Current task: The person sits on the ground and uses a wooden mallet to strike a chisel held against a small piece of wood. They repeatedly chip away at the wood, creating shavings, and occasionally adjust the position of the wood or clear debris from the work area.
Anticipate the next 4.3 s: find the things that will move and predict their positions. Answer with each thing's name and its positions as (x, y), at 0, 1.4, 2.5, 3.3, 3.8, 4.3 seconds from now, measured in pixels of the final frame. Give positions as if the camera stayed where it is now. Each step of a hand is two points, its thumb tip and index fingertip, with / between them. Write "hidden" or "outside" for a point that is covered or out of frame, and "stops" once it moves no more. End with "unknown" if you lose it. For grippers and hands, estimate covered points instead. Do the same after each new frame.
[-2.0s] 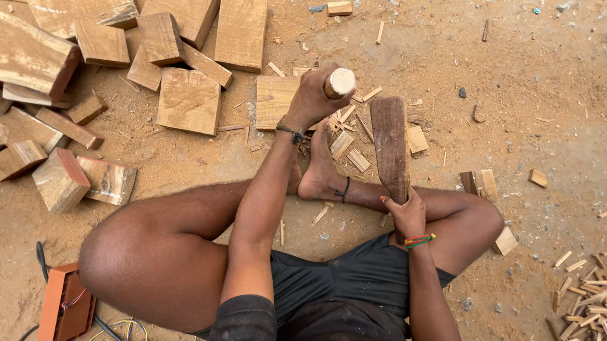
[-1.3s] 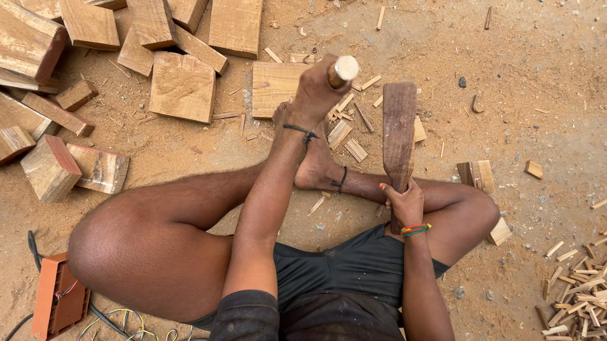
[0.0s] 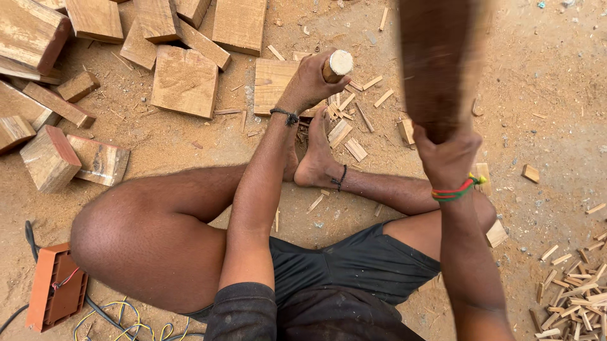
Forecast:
wooden mallet: (438, 76) (429, 105) (434, 103) (417, 108) (429, 115) (421, 114)
wide chisel with wooden handle: (327, 74) (308, 72) (314, 76) (321, 79) (317, 80) (330, 89)
left hand: (349, 82)/(339, 61) (336, 84)/(330, 65) (338, 82)/(328, 60) (343, 87)/(333, 63) (343, 86)/(332, 68) (349, 102)/(345, 83)
right hand: (419, 121)/(436, 118) (409, 158)/(427, 151) (410, 153)/(424, 146) (403, 159)/(421, 152) (408, 166)/(425, 157) (402, 163)/(421, 156)

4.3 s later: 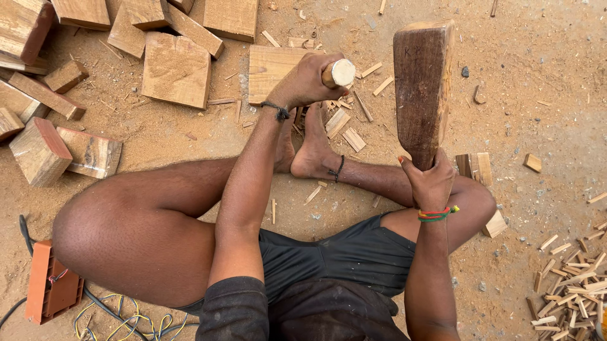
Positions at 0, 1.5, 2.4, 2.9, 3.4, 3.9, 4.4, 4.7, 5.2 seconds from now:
wooden mallet: (422, 106) (362, 78) (411, 97) (392, 96) stops
wide chisel with wooden handle: (327, 79) hidden (255, 49) (258, 18) (86, 45) (122, 80) (131, 91) (125, 88) (125, 89)
handful of split wood sticks: hidden hidden (310, 92) (310, 92) (310, 92) (289, 13) (270, 91) (299, 77) (296, 87)
left hand: (347, 92)/(343, 72) (334, 94)/(332, 72) (279, 37)/(264, 32) (288, 29)/(284, 3) (145, 69)/(131, 47) (174, 98)/(162, 80) (175, 112)/(170, 95) (170, 107)/(165, 89) (170, 109)/(164, 90)
right hand: (402, 156)/(422, 149) (398, 134)/(421, 124) (402, 140)/(418, 139) (391, 116)/(403, 106) (287, 109)/(286, 97) (309, 14)/(312, 6) (270, 101)/(268, 95) (298, 88)/(299, 80) (301, 99)/(304, 87)

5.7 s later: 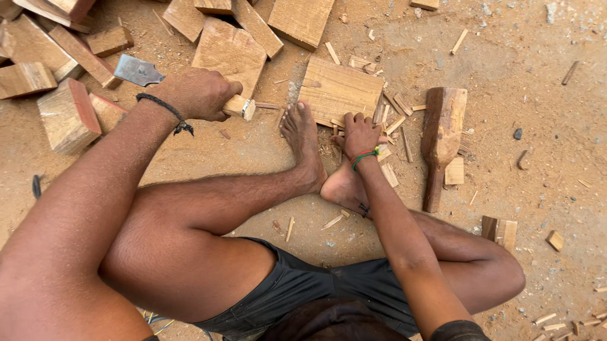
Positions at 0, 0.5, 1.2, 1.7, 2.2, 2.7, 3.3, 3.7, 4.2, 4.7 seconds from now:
wide chisel with wooden handle: (187, 90) (184, 90) (183, 96) (179, 94) (203, 61) (270, 51) (192, 65) (223, 83) (352, 95) (338, 137)
handful of split wood sticks: (345, 127) (377, 109) (428, 118) (416, 96) (503, 207) outside (450, 301) hidden hidden hidden
left hand: (224, 116)/(225, 96) (221, 118)/(224, 95) (220, 117)/(217, 97) (217, 119)/(218, 99) (242, 97)/(234, 69) (286, 91)/(281, 50) (217, 99)/(203, 61) (247, 112)/(233, 80) (373, 137)/(377, 120) (360, 167)/(362, 147)
right hand: (334, 140)/(348, 121) (371, 112)/(372, 113) (420, 119)/(413, 122) (408, 99)/(411, 104) (502, 209)/(488, 207) outside (441, 294)/(444, 291) outside (426, 138)/(425, 151) (393, 122)/(392, 127)

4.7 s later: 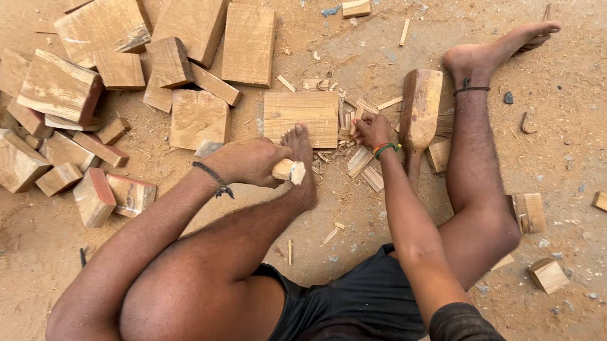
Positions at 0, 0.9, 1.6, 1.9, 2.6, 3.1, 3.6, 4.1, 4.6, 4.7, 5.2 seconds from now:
wide chisel with wooden handle: (252, 162) (245, 159) (243, 162) (236, 157) (224, 154) (220, 160) (219, 158) (202, 157) (182, 100) (220, 95) (334, 101)
small wooden stick: (357, 119) (331, 124) (324, 119) (318, 125) (318, 121) (320, 123) (318, 120) (316, 122) hidden hidden hidden
left hand: (285, 185)/(285, 164) (264, 181)/(271, 152) (259, 182)/(260, 154) (252, 177)/(254, 149) (239, 174)/(239, 152) (234, 178)/(233, 157) (235, 177)/(233, 158) (218, 174)/(216, 152) (227, 117)/(216, 87) (259, 115)/(253, 84) (370, 103)/(357, 82)
right hand: (355, 121)/(357, 126) (327, 124)/(337, 101) (321, 123)/(322, 114) (322, 126)/(316, 118) (319, 124)/(315, 115) (317, 125)/(324, 118) (318, 117)/(322, 120) (318, 129)/(323, 119) (366, 145)/(365, 142) (374, 144)/(373, 142) (392, 141)/(389, 140)

